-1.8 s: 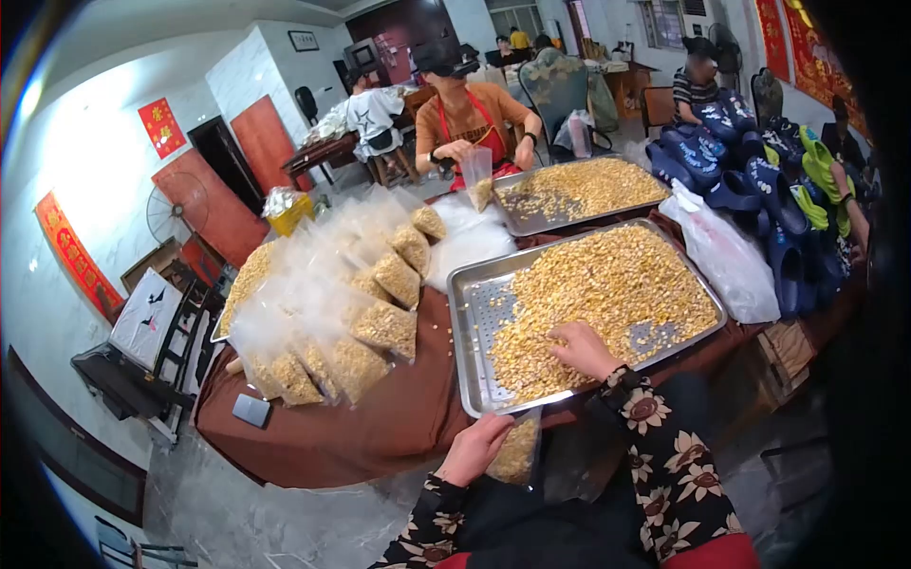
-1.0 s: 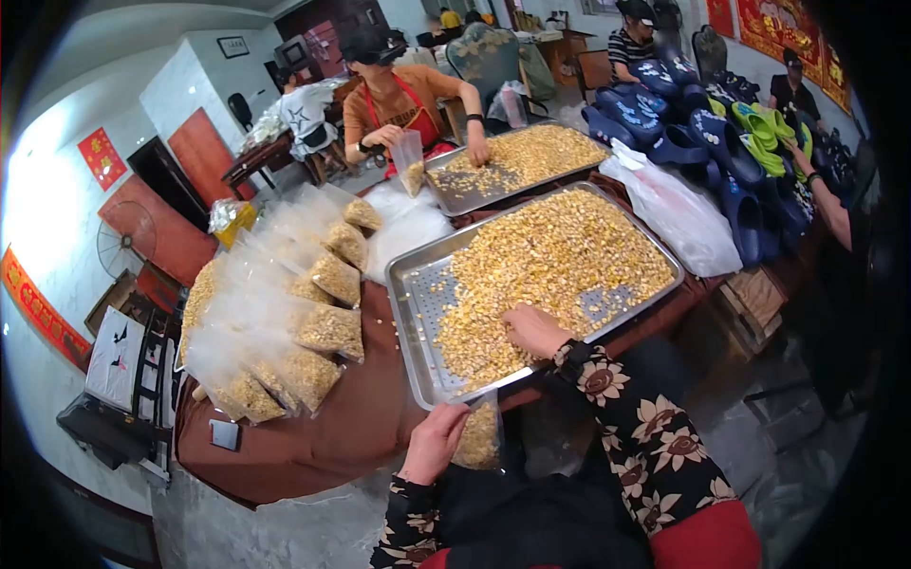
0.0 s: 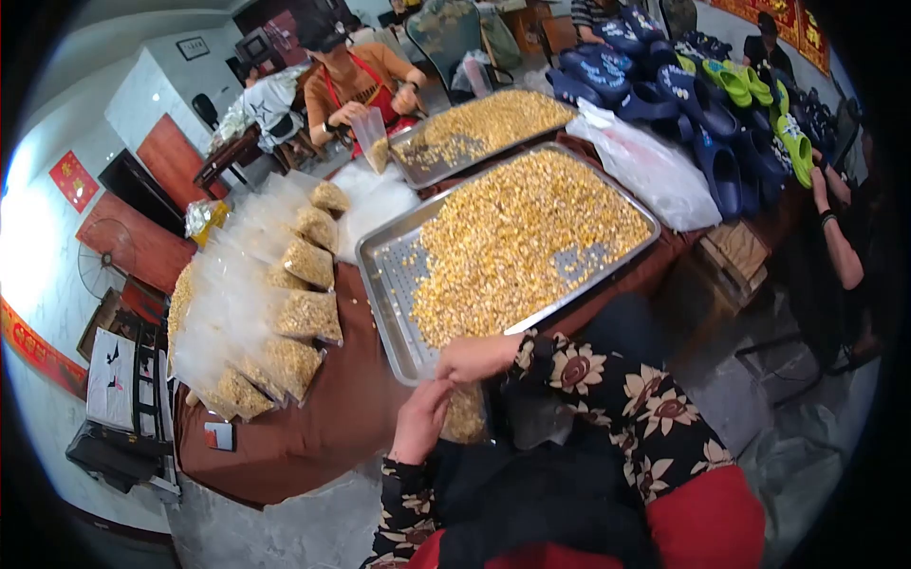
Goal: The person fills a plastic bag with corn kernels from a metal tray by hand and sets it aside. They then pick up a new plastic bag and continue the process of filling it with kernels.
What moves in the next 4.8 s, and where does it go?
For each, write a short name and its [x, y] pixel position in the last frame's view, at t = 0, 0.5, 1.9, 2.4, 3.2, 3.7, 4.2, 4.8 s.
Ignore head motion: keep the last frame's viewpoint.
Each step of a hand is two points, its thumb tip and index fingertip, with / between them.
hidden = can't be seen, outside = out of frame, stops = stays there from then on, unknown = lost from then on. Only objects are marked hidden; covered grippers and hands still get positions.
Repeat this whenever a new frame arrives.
right hand: [453, 382]/[445, 382] [507, 275]/[514, 269] [447, 373]/[441, 369] [464, 315]/[454, 283] [443, 337]/[440, 338] [488, 320]/[479, 295] [480, 295]/[479, 290] [450, 374]/[443, 371]

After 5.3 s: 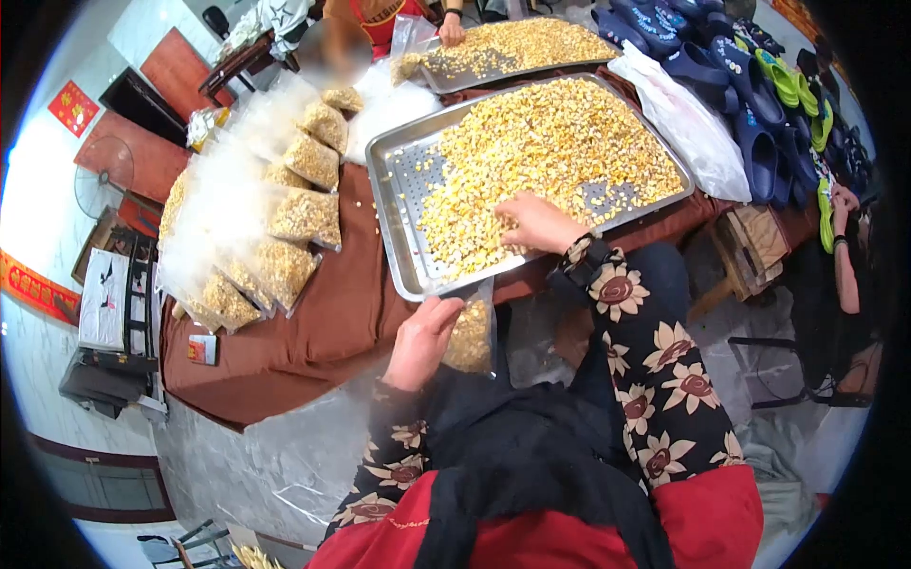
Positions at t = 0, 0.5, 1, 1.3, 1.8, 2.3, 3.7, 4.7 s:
right hand: [508, 238]/[502, 216] [511, 200]/[511, 202] [470, 235]/[465, 236] [454, 300]/[444, 297] [495, 227]/[499, 213] [501, 212]/[500, 209] [477, 224]/[474, 213] [467, 243]/[462, 241]

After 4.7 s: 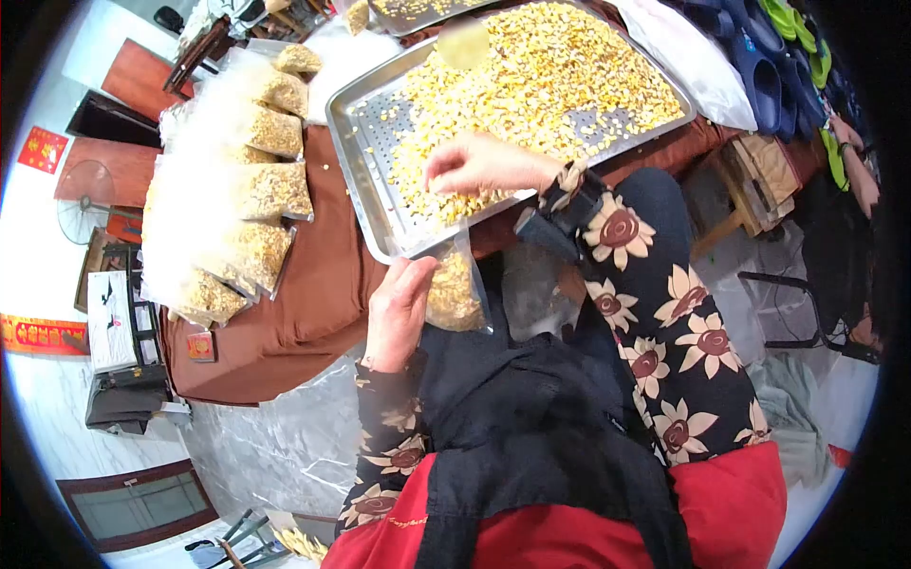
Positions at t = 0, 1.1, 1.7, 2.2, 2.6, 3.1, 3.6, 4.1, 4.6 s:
clear plastic bag of corn kernels: [451, 287] [445, 301] [466, 294] [449, 295] [456, 288] [459, 291] [474, 303] [469, 300] [463, 296]
right hand: [438, 192]/[433, 190] [461, 136]/[454, 132] [426, 244]/[422, 240] [427, 220]/[418, 218] [528, 130]/[541, 119] [500, 139]/[497, 140] [479, 140]/[469, 137] [445, 260]/[438, 254] [501, 132]/[520, 124]

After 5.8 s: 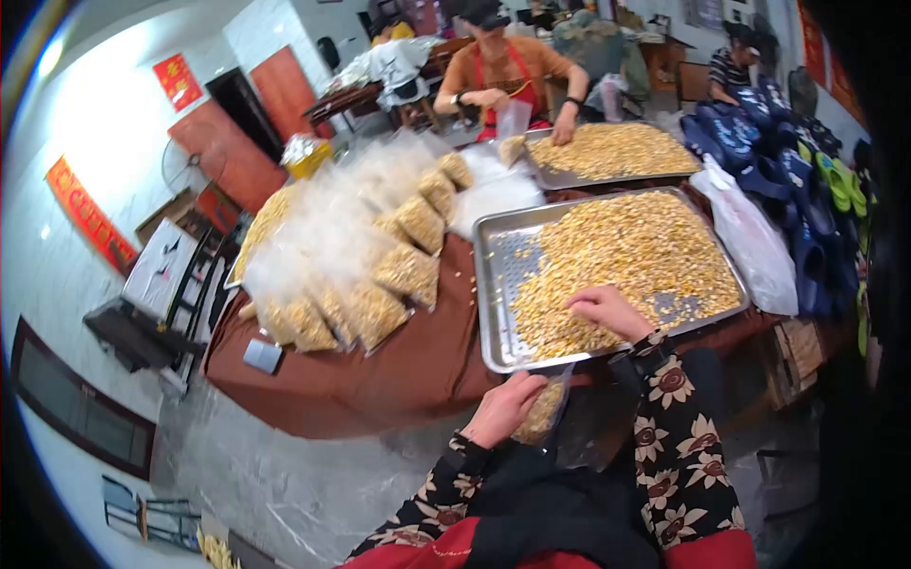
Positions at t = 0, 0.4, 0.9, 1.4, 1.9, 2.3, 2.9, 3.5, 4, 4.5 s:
right hand: [575, 310]/[571, 311] [546, 370]/[536, 364] [550, 339]/[543, 334] [580, 322]/[581, 308] [557, 332]/[552, 331] [547, 368]/[542, 364] [604, 323]/[620, 314] [570, 334]/[566, 334] [598, 328]/[601, 310] [598, 306]/[598, 305]

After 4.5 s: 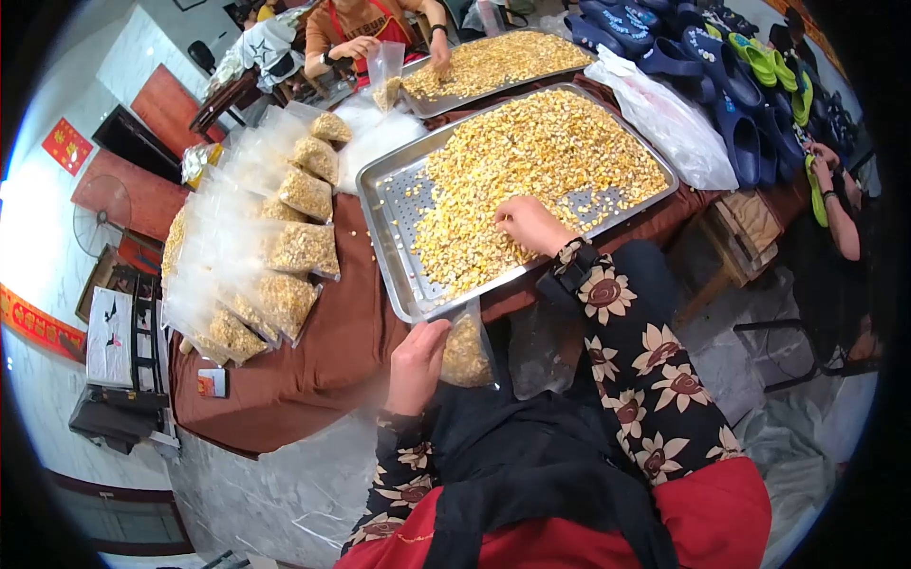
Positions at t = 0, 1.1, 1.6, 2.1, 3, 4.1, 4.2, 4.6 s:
right hand: [501, 224]/[501, 223] [487, 219]/[488, 213] [485, 242]/[481, 233] [489, 234]/[489, 227] [460, 271]/[454, 276] [452, 273]/[446, 268] [448, 292]/[437, 283] [469, 257]/[455, 241]

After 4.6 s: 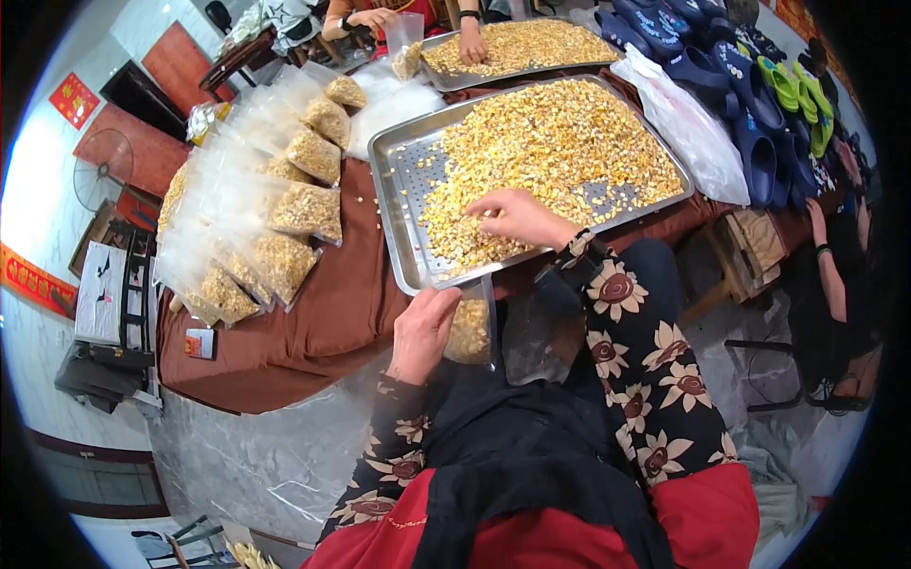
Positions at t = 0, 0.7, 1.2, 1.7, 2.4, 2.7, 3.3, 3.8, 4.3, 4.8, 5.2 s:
right hand: [481, 234]/[468, 216] [505, 201]/[499, 196] [493, 196]/[487, 195] [464, 272]/[455, 271] [507, 223]/[510, 220] [497, 214]/[496, 212] [461, 278]/[455, 274] [503, 242]/[513, 226] [512, 204]/[512, 205] [444, 288]/[438, 284] [445, 267]/[434, 263]

